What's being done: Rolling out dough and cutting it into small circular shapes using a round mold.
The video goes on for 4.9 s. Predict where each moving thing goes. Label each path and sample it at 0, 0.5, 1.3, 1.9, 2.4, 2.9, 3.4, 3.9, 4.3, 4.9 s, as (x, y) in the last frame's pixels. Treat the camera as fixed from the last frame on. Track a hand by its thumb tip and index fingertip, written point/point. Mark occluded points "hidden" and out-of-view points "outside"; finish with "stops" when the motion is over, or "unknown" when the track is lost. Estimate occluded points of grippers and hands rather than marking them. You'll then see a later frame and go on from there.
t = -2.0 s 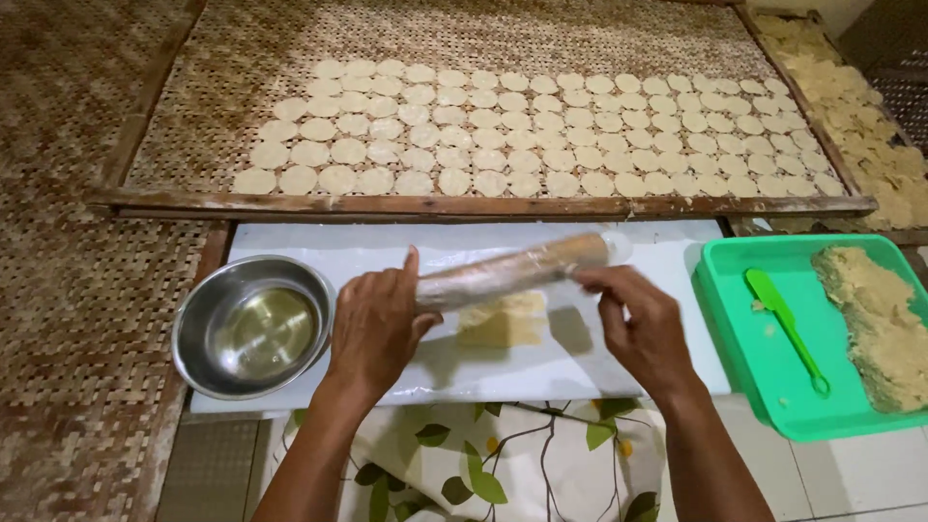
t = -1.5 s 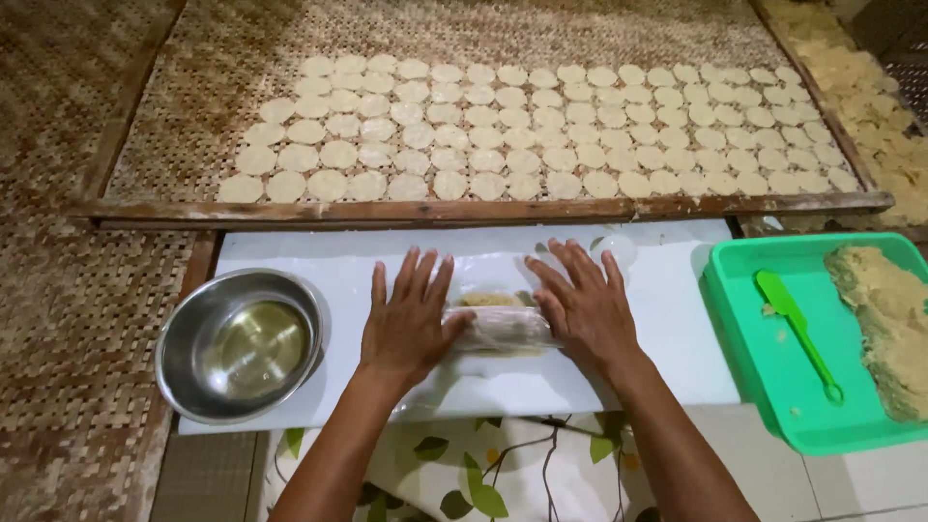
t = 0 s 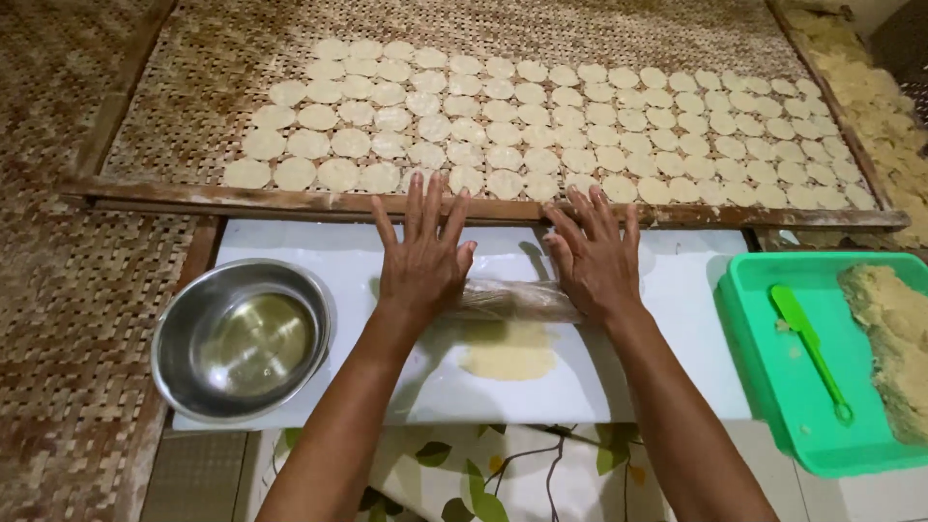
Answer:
plastic-wrapped wooden rolling pin: (502, 300) (505, 304) (511, 333) (513, 357) (512, 370) (515, 363) (508, 368) (510, 355) (513, 375) (516, 378)
left hand: (471, 246)/(462, 193) (469, 273)/(466, 219) (467, 317)/(448, 273) (470, 366)/(451, 311) (471, 399)/(453, 340) (475, 392)/(452, 332) (475, 394)/(451, 333) (475, 353)/(450, 306) (473, 399)/(461, 346) (468, 410)/(463, 350)
right hand: (551, 238)/(548, 205) (540, 254)/(539, 212) (557, 299)/(545, 256) (560, 339)/(564, 290) (557, 369)/(563, 319) (547, 319)/(526, 317) (545, 333)/(541, 321) (567, 321)/(548, 293) (505, 300)/(494, 282) (547, 371)/(534, 338)

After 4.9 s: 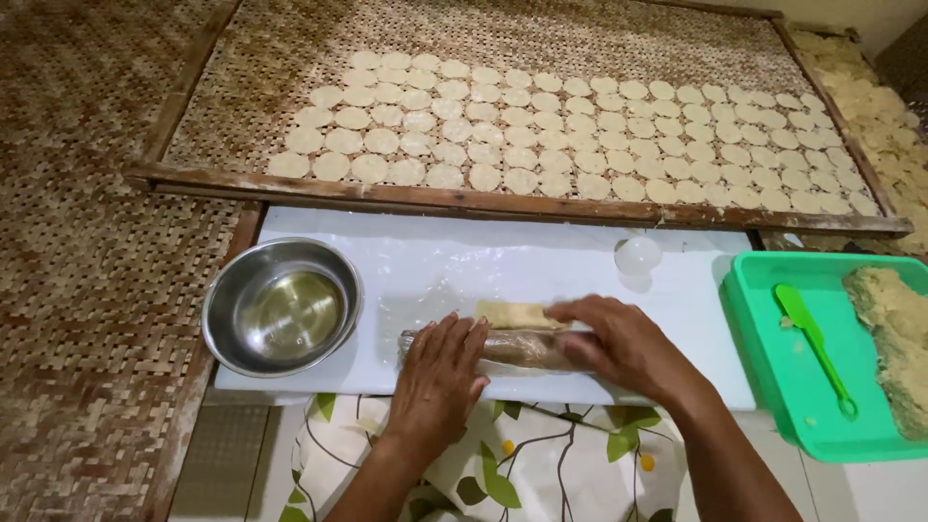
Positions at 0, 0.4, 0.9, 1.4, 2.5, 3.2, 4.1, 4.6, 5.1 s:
plastic-wrapped wooden rolling pin: (531, 349) (542, 289) (532, 297) (528, 310) (529, 307) (533, 336) (533, 304) (541, 352) (539, 337)
left hand: (484, 379)/(482, 320) (486, 313)/(499, 263) (504, 280)/(487, 239) (498, 317)/(476, 267) (492, 296)/(472, 256) (493, 355)/(475, 300) (497, 306)/(476, 261) (463, 368)/(485, 307) (498, 331)/(478, 276)
right hand: (560, 343)/(548, 314) (596, 327)/(584, 267) (561, 279)/(549, 267) (563, 313)/(566, 273) (566, 287)/(558, 258) (572, 336)/(576, 294) (552, 297)/(550, 252) (569, 382)/(554, 320) (564, 328)/(557, 284)

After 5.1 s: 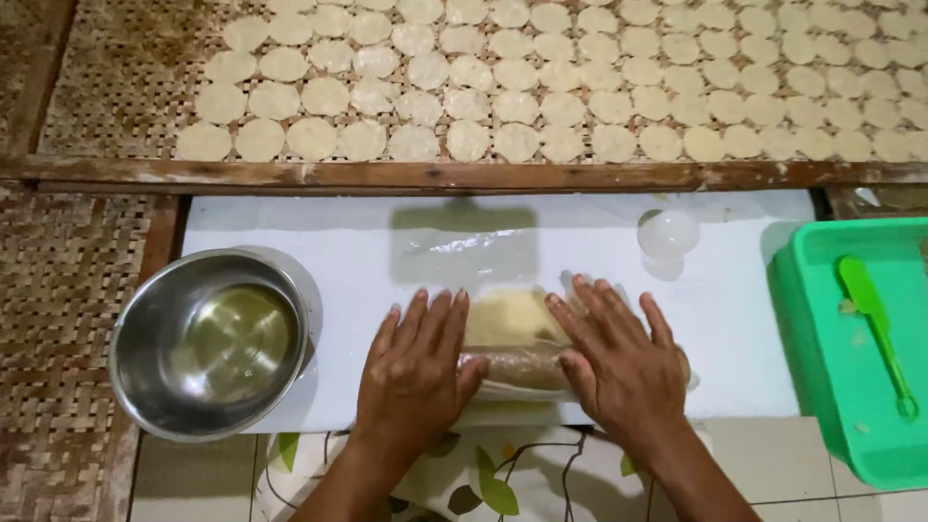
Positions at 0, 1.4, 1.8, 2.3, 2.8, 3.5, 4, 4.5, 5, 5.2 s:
plastic-wrapped wooden rolling pin: (534, 367) (532, 344) (537, 394) (524, 393) (520, 283) (498, 288) (530, 339) (529, 290) (527, 331) (527, 346)
left hand: (484, 361)/(458, 293) (469, 330)/(449, 276) (477, 409)/(456, 345) (467, 416)/(463, 352) (441, 347)/(402, 282) (425, 350)/(379, 285) (468, 365)/(461, 297) (484, 262)/(452, 209) (470, 339)/(446, 284) (467, 366)/(447, 308)
right hand: (564, 351)/(557, 296) (551, 335)/(555, 274) (552, 421)/(574, 350) (637, 369)/(663, 300) (639, 309)/(656, 252) (562, 327)/(561, 266) (599, 322)/(591, 291) (573, 250)/(559, 210) (583, 309)/(573, 267) (586, 333)/(581, 284)

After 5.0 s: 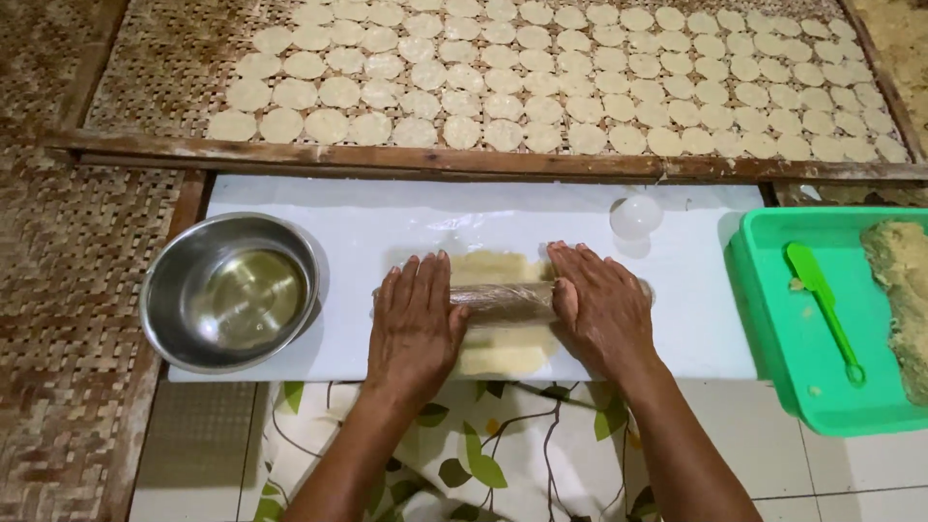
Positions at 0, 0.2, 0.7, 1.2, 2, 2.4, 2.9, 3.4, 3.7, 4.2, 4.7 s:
plastic-wrapped wooden rolling pin: (513, 302) (513, 315) (511, 298) (478, 255) (501, 313) (516, 344) (515, 334) (513, 306) (513, 318) (516, 335) (517, 354)
left hand: (461, 307)/(440, 256) (457, 331)/(441, 276) (450, 328)/(446, 266) (415, 302)/(387, 235) (436, 344)/(428, 270) (463, 335)/(453, 286) (448, 310)/(431, 266) (456, 264)/(449, 208) (456, 291)/(441, 242) (455, 316)/(437, 263) (457, 373)/(446, 306)
right hand: (565, 282)/(556, 248) (567, 305)/(563, 262) (525, 361)/(540, 294) (498, 364)/(500, 343) (571, 319)/(555, 296) (548, 331)/(545, 294) (556, 311)/(543, 277) (553, 261)/(536, 226) (556, 286)/(537, 247) (565, 312)/(548, 266) (547, 369)/(556, 302)

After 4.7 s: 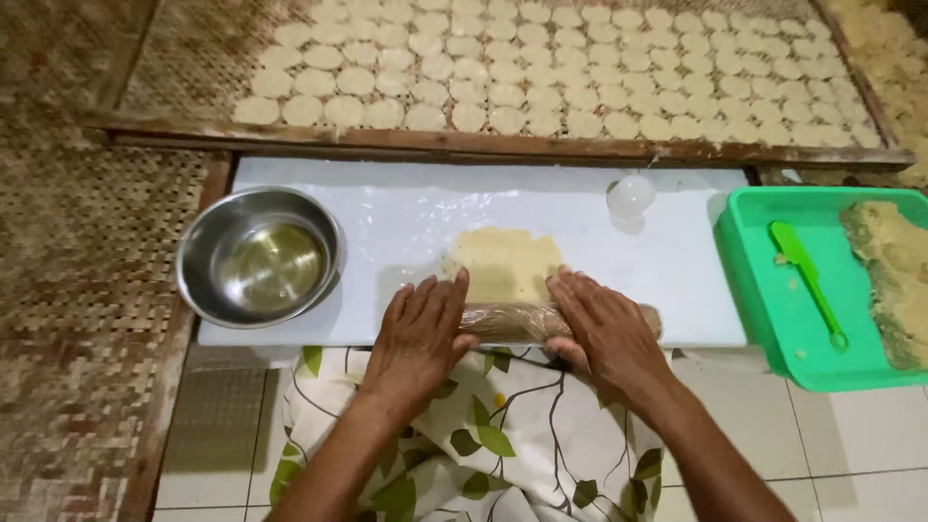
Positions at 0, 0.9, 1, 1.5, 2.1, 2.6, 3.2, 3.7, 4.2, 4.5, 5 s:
plastic-wrapped wooden rolling pin: (525, 322) (519, 303) (514, 299) (518, 249) (520, 277) (522, 302) (520, 288) (517, 223) (520, 248) (522, 280) (528, 298)
left hand: (468, 339)/(459, 274) (477, 311)/(448, 256) (471, 288)/(447, 238) (453, 205)/(442, 153) (458, 254)/(444, 215) (460, 291)/(443, 250) (462, 274)/(446, 218) (463, 177)/(458, 104) (472, 218)/(463, 156) (470, 269)/(450, 220) (464, 330)/(460, 265)
right hand: (553, 337)/(562, 275) (548, 315)/(556, 270) (552, 291)/(554, 249) (558, 204)/(546, 162) (557, 253)/(544, 219) (571, 288)/(561, 249) (562, 266)/(563, 226) (547, 165)/(547, 129) (542, 209)/(540, 171) (541, 267)/(550, 223) (551, 326)/(565, 265)

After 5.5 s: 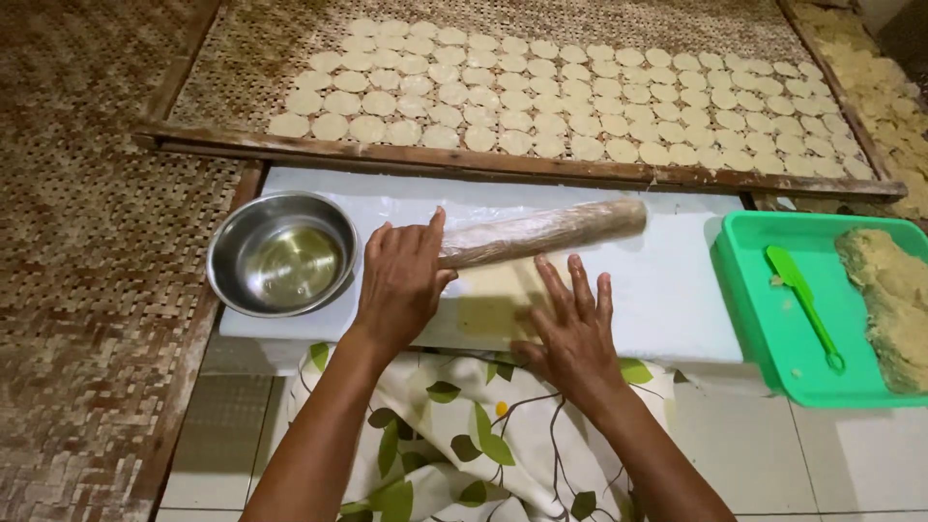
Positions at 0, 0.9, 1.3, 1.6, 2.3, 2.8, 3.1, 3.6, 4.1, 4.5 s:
plastic-wrapped wooden rolling pin: (519, 236) (494, 234) (515, 309) (508, 328) (512, 318) (509, 260) (517, 297) (509, 262) (509, 219) (517, 276)
left hand: (452, 279)/(439, 213) (430, 283)/(409, 216) (450, 333)/(451, 268) (458, 362)/(454, 299) (467, 329)/(446, 276) (464, 220)/(454, 166) (478, 297)/(456, 248) (475, 242)/(458, 191) (476, 166)/(466, 108) (484, 283)/(462, 231)
right hand: (512, 352)/(526, 316) (550, 311)/(531, 300) (580, 312)/(575, 284) (557, 330)/(556, 300) (565, 316)/(564, 279) (545, 209)/(544, 177) (553, 285)/(556, 247) (550, 229)/(545, 193) (533, 169)/(541, 132) (540, 269)/(551, 223)

